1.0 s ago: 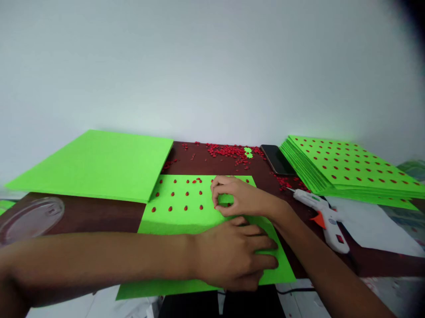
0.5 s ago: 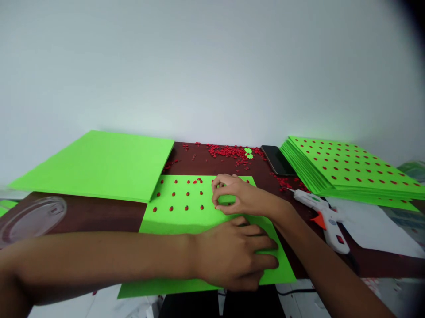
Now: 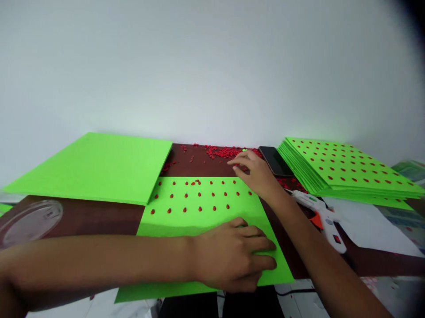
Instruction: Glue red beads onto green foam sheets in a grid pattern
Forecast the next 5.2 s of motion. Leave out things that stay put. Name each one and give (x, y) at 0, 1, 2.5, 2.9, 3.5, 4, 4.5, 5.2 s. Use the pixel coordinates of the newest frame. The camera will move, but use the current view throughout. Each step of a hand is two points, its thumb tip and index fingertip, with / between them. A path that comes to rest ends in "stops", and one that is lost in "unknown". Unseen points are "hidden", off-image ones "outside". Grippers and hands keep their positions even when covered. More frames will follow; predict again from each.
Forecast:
left hand: (262, 280)/(273, 267) (262, 279)/(273, 266) (258, 283)/(257, 272) stops
right hand: (235, 168)/(227, 166) (238, 166)/(234, 165) (252, 209)/(246, 210) (245, 207)/(239, 206) (247, 211)/(242, 213) (246, 198)/(242, 202) (235, 161)/(227, 158) (220, 161)/(213, 158)

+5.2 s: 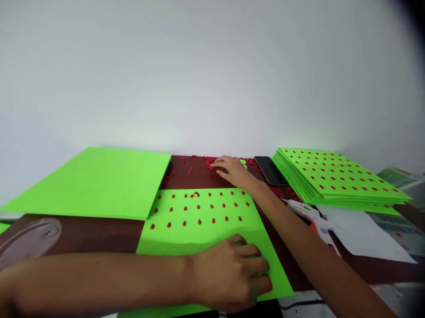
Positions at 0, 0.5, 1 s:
right hand: (218, 173)/(212, 170) (219, 170)/(215, 171) (225, 171)/(222, 174)

